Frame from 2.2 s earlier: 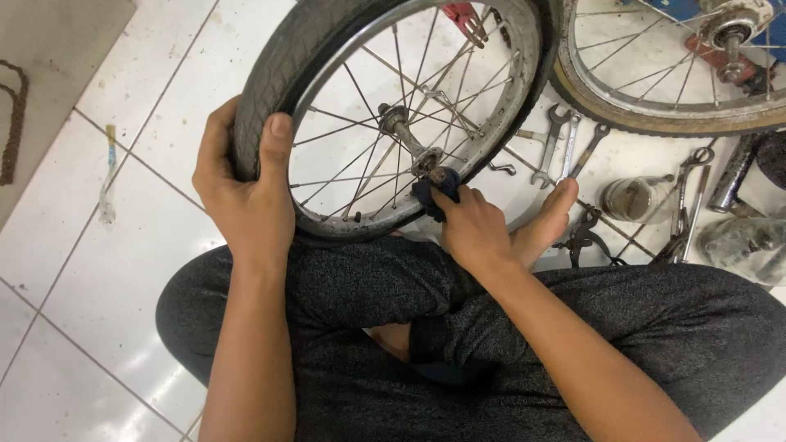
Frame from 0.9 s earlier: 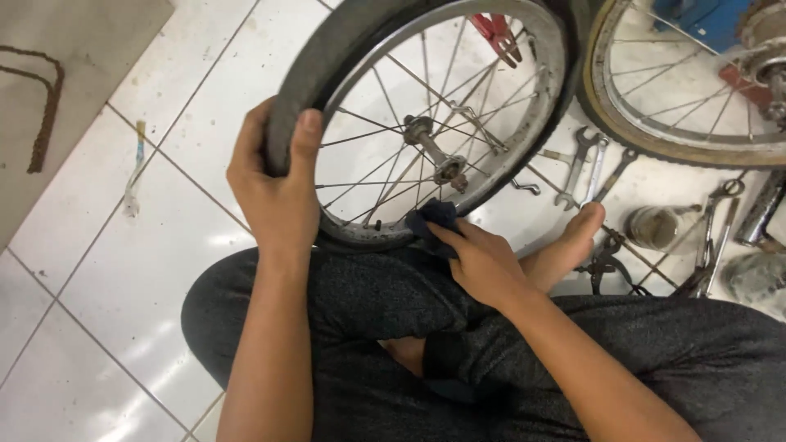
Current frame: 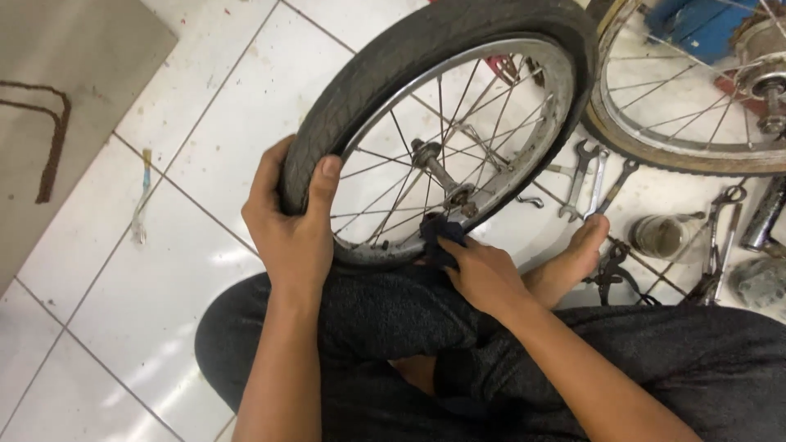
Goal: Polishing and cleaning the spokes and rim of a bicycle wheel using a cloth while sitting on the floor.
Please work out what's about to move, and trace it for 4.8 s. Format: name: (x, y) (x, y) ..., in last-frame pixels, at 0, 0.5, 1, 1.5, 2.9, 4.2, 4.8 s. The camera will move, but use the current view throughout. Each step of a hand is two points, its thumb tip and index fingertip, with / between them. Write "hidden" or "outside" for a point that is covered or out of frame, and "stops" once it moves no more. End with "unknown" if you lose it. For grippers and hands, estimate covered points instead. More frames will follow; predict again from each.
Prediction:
small bicycle wheel with black tire: (437, 135) (442, 150) (444, 160) (457, 159) (434, 160) (410, 150) (405, 145)
dark blue cloth: (441, 237) (434, 237) (432, 230) (432, 237) (467, 235) (448, 232) (427, 230)
left hand: (336, 156)/(310, 142) (336, 164)/(311, 148) (350, 174)/(322, 152) (355, 173)/(329, 155) (319, 160)/(302, 149) (294, 144)/(286, 125) (289, 141)/(281, 122)
right hand: (448, 263)/(440, 243) (443, 265)/(436, 242) (434, 261)/(434, 235) (440, 264)/(431, 243) (485, 267)/(467, 236) (464, 260)/(455, 223) (434, 260)/(431, 248)

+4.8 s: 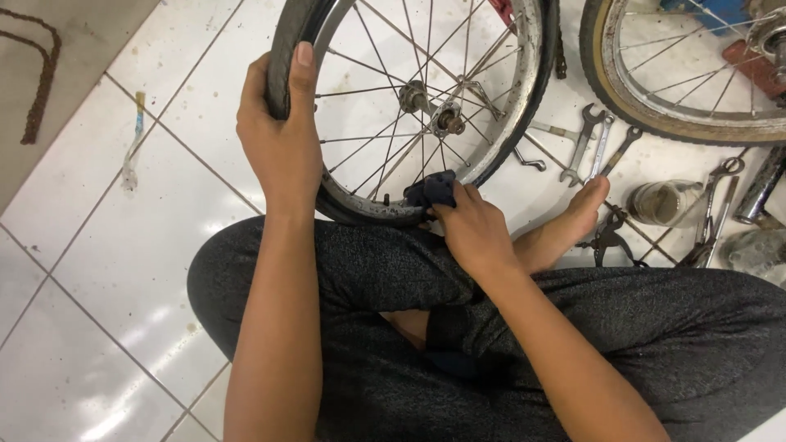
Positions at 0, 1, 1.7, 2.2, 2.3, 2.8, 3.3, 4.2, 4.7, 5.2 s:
small bicycle wheel with black tire: (415, 81) (413, 82) (432, 88) (431, 88) (441, 89) (435, 87) (446, 92) (422, 86) (419, 82) (423, 91)
dark blue cloth: (431, 192) (427, 194) (407, 204) (396, 213) (391, 205) (387, 206) (368, 197) (398, 203) (447, 188) (493, 156)
left hand: (304, 60)/(295, 56) (301, 62)/(292, 60) (331, 73)/(304, 62) (332, 77)/(300, 56) (339, 82)/(307, 55) (333, 85)/(310, 62) (337, 86)/(317, 67) (300, 62)/(292, 55) (299, 66)/(286, 50) (304, 71)/(284, 56)
right hand: (437, 220)/(434, 210) (444, 218)/(426, 204) (424, 215)/(419, 224) (422, 241)/(400, 227) (417, 238)/(398, 225) (411, 236)/(395, 227) (382, 233)/(370, 227) (420, 222)/(407, 222) (474, 211)/(465, 202) (470, 200)/(480, 180)

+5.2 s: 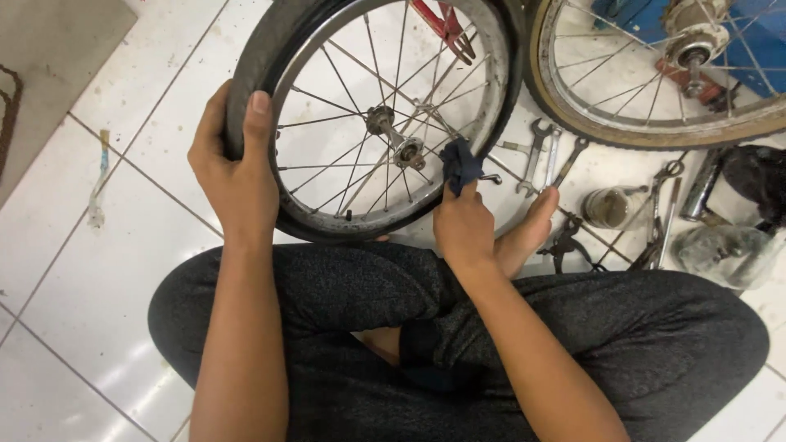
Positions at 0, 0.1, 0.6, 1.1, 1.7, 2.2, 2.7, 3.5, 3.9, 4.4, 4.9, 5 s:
dark blue cloth: (461, 165) (454, 178) (461, 179) (453, 184) (474, 170) (477, 172) (468, 170) (422, 192) (422, 188) (426, 194) (426, 197) (427, 201)
left hand: (258, 100)/(241, 84) (258, 98)/(246, 87) (272, 102)/(249, 92) (280, 108)/(255, 97) (275, 113)/(253, 97) (274, 117)/(255, 98) (274, 115)/(254, 96) (272, 112)/(254, 94) stops
right hand: (442, 209)/(450, 188) (431, 217)/(440, 209) (439, 187)/(462, 168) (438, 206)/(447, 189) (463, 191)/(470, 182) (462, 191)/(470, 182) (457, 190)/(461, 178) (417, 214)/(417, 208) (419, 205)/(416, 193) (422, 228)/(428, 220) (428, 228)/(414, 189) (430, 234)/(415, 191)

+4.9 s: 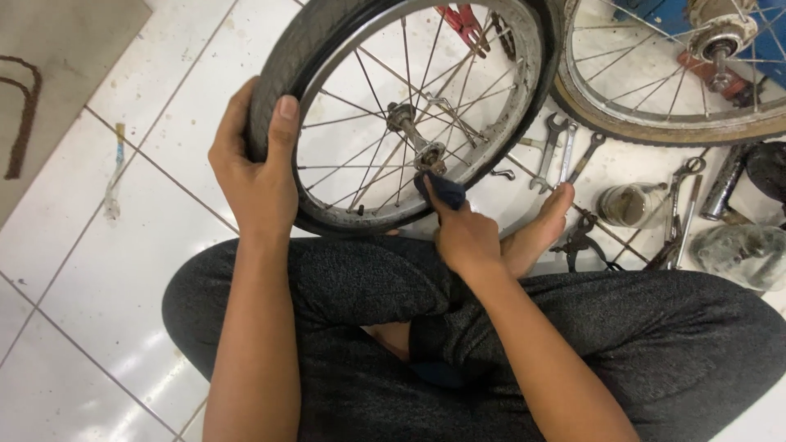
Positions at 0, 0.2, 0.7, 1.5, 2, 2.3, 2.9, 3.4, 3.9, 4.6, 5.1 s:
small bicycle wheel with black tire: (405, 104) (404, 106) (411, 98) (412, 104) (421, 105) (418, 104) (411, 107) (412, 112) (403, 107) stops
dark blue cloth: (442, 192) (443, 196) (451, 199) (479, 182) (478, 185) (474, 180) (468, 189) (468, 196) (457, 184) stops
left hand: (290, 101)/(274, 81) (289, 99)/(272, 81) (290, 103)/(269, 83) (285, 101)/(269, 76) (295, 114)/(280, 82) (297, 118)/(278, 82) (307, 117)/(267, 77) (312, 118)/(271, 91) (295, 108)/(262, 90) stops
right hand: (444, 224)/(430, 183) (446, 231)/(431, 185) (453, 233)/(437, 192) (475, 216)/(463, 178) (464, 212)/(458, 179) (502, 204)/(473, 181) (471, 216)/(471, 185) (479, 225)/(474, 203) (461, 209)/(449, 172) (446, 205)/(446, 180) (451, 210)/(448, 170)

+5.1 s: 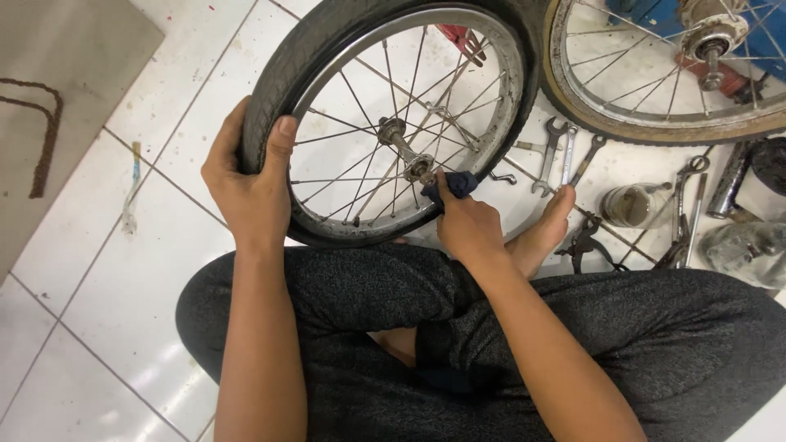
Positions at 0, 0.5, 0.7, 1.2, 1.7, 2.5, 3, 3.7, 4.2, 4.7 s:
small bicycle wheel with black tire: (391, 117) (378, 135) (393, 142) (395, 141) (385, 134) (383, 130) (394, 130) (393, 128) (383, 134) (390, 139)
dark blue cloth: (453, 185) (461, 204) (446, 210) (449, 201) (447, 203) (442, 199) (449, 195) (454, 198) (467, 191) (457, 186)
left hand: (290, 116)/(263, 101) (282, 121)/(248, 103) (311, 110)/(275, 85) (321, 129)/(280, 90) (316, 126)/(270, 85) (302, 117)/(259, 88) (318, 111)/(269, 75) (309, 112)/(265, 79) (297, 115)/(258, 85) (302, 123)/(264, 93)
right hand: (446, 215)/(443, 176) (470, 233)/(462, 208) (452, 234)/(446, 218) (450, 227)/(442, 212) (452, 235)/(447, 216) (453, 231)/(441, 209) (452, 225)/(446, 202) (463, 230)/(444, 194) (486, 222)/(475, 199) (475, 211)/(460, 190)

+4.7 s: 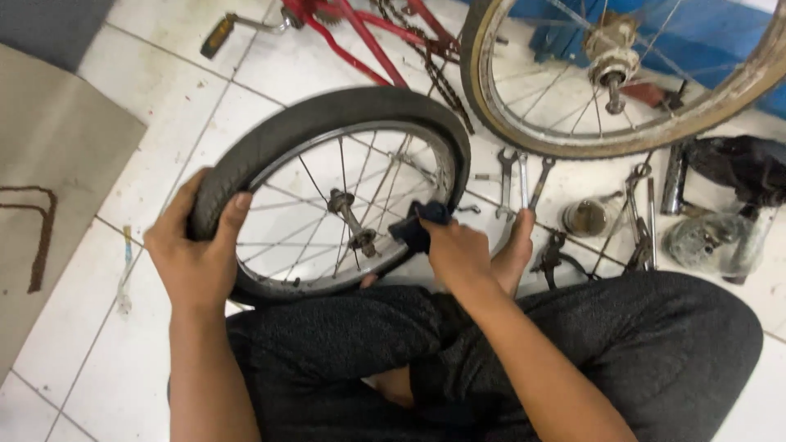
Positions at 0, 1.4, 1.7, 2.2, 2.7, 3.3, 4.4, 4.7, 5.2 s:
small bicycle wheel with black tire: (334, 196) (335, 207) (337, 203) (330, 206) (336, 209) (334, 198) (343, 210) stops
dark blue cloth: (420, 223) (435, 231) (431, 222) (449, 215) (453, 217) (461, 206) (443, 200) stops
left hand: (248, 196)/(213, 175) (250, 212)/(212, 180) (253, 210)/(217, 180) (251, 213)/(216, 189) (258, 211)/(224, 187) (245, 201)/(222, 182) (266, 221)/(236, 196) (274, 214)/(245, 190) (264, 215)/(232, 184)
right hand: (439, 246)/(424, 227) (454, 262)/(440, 214) (446, 242)/(436, 215) (451, 235)/(440, 217) (447, 239)/(444, 223) (458, 239)/(441, 214) (443, 222)/(433, 187) (456, 223)/(442, 207) (449, 227)/(430, 196)

